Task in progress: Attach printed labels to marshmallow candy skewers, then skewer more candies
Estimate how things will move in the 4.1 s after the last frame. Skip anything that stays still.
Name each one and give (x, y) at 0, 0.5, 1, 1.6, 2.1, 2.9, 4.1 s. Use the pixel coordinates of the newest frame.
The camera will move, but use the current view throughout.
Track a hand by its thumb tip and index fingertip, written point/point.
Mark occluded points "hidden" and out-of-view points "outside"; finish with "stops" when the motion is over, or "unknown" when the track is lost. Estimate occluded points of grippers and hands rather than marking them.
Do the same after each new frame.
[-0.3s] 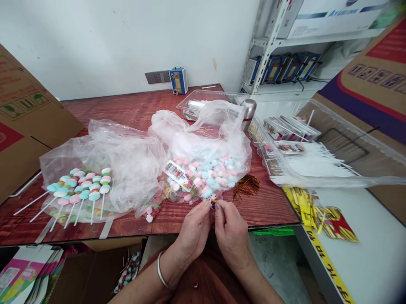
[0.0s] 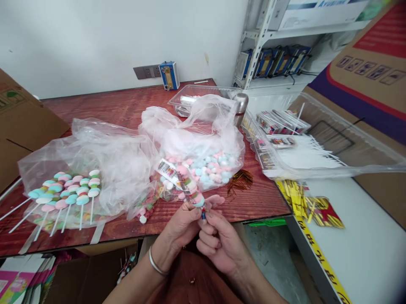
pastel marshmallow skewer: (192, 191) (191, 182) (198, 186) (221, 181) (214, 172) (221, 176) (209, 214)
printed clear candy sleeve: (190, 187) (191, 180) (199, 186) (223, 180) (215, 168) (224, 173) (213, 213)
left hand: (205, 211)/(210, 209) (193, 195)/(195, 194) (191, 195)/(194, 196) (202, 193)/(208, 189) (210, 188)/(210, 190) (208, 189)/(215, 185) (206, 237)/(212, 204)
right hand: (206, 212)/(206, 220) (235, 196)/(232, 194) (236, 183)/(234, 186) (218, 192)/(217, 198) (214, 190)/(214, 190) (210, 190)/(210, 198) (190, 219)/(190, 216)

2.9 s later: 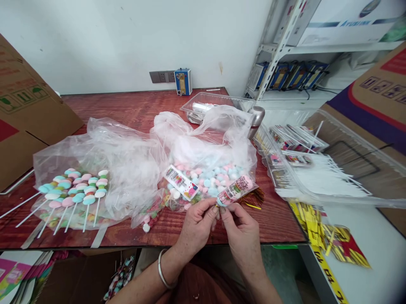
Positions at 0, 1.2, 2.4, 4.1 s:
pastel marshmallow skewer: (233, 193) (221, 236) hidden hidden
printed clear candy sleeve: (237, 189) (226, 236) hidden hidden
printed clear candy sleeve: hidden (176, 185) (193, 178) (41, 240)
left hand: (219, 206)/(225, 201) (219, 265)/(227, 226) (194, 173)/(196, 172) (49, 223)/(77, 222)
right hand: (221, 206)/(220, 215) (199, 238)/(199, 233) (212, 176)/(210, 172) (138, 202)/(139, 193)

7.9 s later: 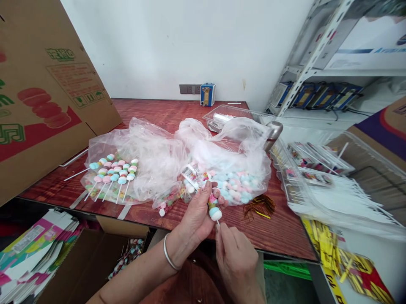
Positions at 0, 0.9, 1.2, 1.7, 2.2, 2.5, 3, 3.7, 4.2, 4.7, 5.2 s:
pastel marshmallow skewer: (211, 200) (213, 192) (213, 186) (222, 192) (229, 190) (237, 195) (226, 184) (250, 202) (244, 192) (245, 195) (242, 191)
printed clear candy sleeve: (206, 187) (211, 192) (210, 185) (217, 191) (222, 188) (227, 192) (218, 184) (249, 203) (241, 190) (245, 193) (240, 188)
left hand: (212, 180)/(216, 184) (219, 187)/(222, 187) (225, 195)/(231, 202) (233, 207)/(238, 204) (231, 208)/(232, 210) (231, 214)/(234, 216) (220, 200)/(218, 204) (224, 207)/(231, 201) (237, 207)/(231, 212) (227, 208)/(232, 213) (232, 206)/(236, 207)
right hand: (219, 229)/(215, 229) (225, 223)/(221, 229) (225, 216)/(219, 211) (230, 212)/(227, 219) (228, 214)/(224, 222) (232, 221)/(224, 234) (275, 224)/(270, 228) (236, 215)/(232, 222) (237, 213)/(234, 211) (232, 214)/(231, 215) (236, 211)/(231, 212)

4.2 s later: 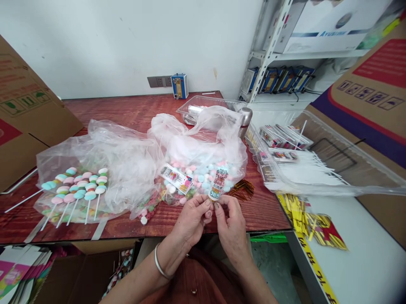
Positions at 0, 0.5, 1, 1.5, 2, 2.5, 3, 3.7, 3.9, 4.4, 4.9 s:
pastel marshmallow skewer: (218, 185) (221, 187) (218, 183) (212, 228) (209, 200) (200, 204) (88, 263) hidden hidden hidden hidden
printed clear candy sleeve: (219, 182) (223, 184) (219, 179) (211, 233) (208, 197) (198, 202) (89, 260) hidden hidden hidden hidden
gold twist tie: (213, 201) (212, 204) (211, 201) (223, 199) (210, 220) (205, 217) hidden hidden hidden hidden hidden
printed clear candy sleeve: hidden hidden hidden (177, 179) (177, 179) (177, 179) (177, 179) (179, 174) (186, 171) (177, 187) (163, 192)
left hand: (216, 200)/(212, 204) (209, 201)/(214, 205) (212, 199)/(217, 199) (200, 213)/(223, 219) (204, 212)/(218, 218) (199, 231)/(211, 216) (98, 273)/(101, 255) (183, 170)/(187, 168) (185, 169)/(186, 168) (169, 178)/(172, 179) (157, 183)/(163, 183)
right hand: (218, 204)/(216, 203) (214, 206)/(213, 207) (217, 203)/(213, 204) (225, 208)/(224, 212) (212, 226)/(207, 226) (206, 223)/(204, 222) (186, 186)/(191, 178) (192, 167)/(189, 172) (198, 168)/(200, 162) (200, 180)/(198, 196) (189, 204)/(184, 189)

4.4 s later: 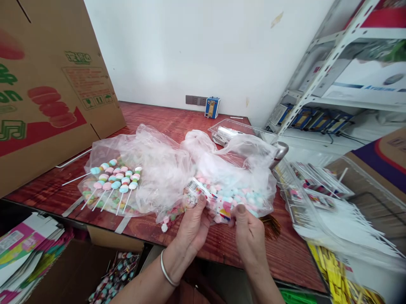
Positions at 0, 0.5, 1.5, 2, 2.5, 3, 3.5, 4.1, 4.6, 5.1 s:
printed clear candy sleeve: (213, 205) (204, 208) (201, 208) (200, 210) (172, 206) (15, 247) (23, 227) (110, 191) (164, 202) (187, 202)
left hand: (206, 194)/(204, 195) (195, 196)/(196, 196) (206, 205)/(200, 198) (200, 202)/(196, 214) (174, 194)/(175, 201) outside (14, 220)/(7, 229) (109, 179)/(107, 188) (162, 188)/(159, 192) (189, 184)/(191, 187)
right hand: (238, 206)/(229, 220) (233, 228)/(226, 211) (218, 220)/(218, 222) (209, 225)/(206, 227) (196, 223)/(194, 212) (74, 183)/(66, 192) (73, 173)/(72, 177) unknown

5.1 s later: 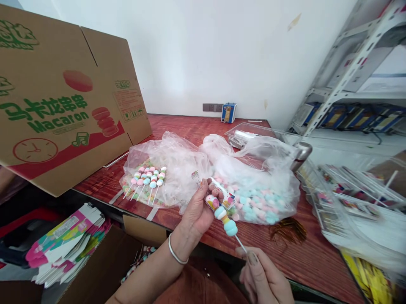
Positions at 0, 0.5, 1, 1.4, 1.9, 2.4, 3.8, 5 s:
pastel marshmallow skewer: hidden (225, 215) (229, 205) (234, 200) (240, 203) (240, 203) (241, 212) (258, 212)
printed clear candy sleeve: (207, 193) (219, 199) (229, 201) (235, 198) (241, 201) (241, 201) (246, 211) (263, 209)
gold twist tie: hidden hidden hidden hidden hidden hidden (276, 228) (249, 223)
left hand: (208, 179)/(210, 181) (219, 180)/(221, 185) (238, 194)/(242, 197) (253, 211)/(257, 213) (252, 218)/(263, 221) (252, 225)/(258, 234) (236, 220)/(237, 225) (255, 223)/(250, 226)

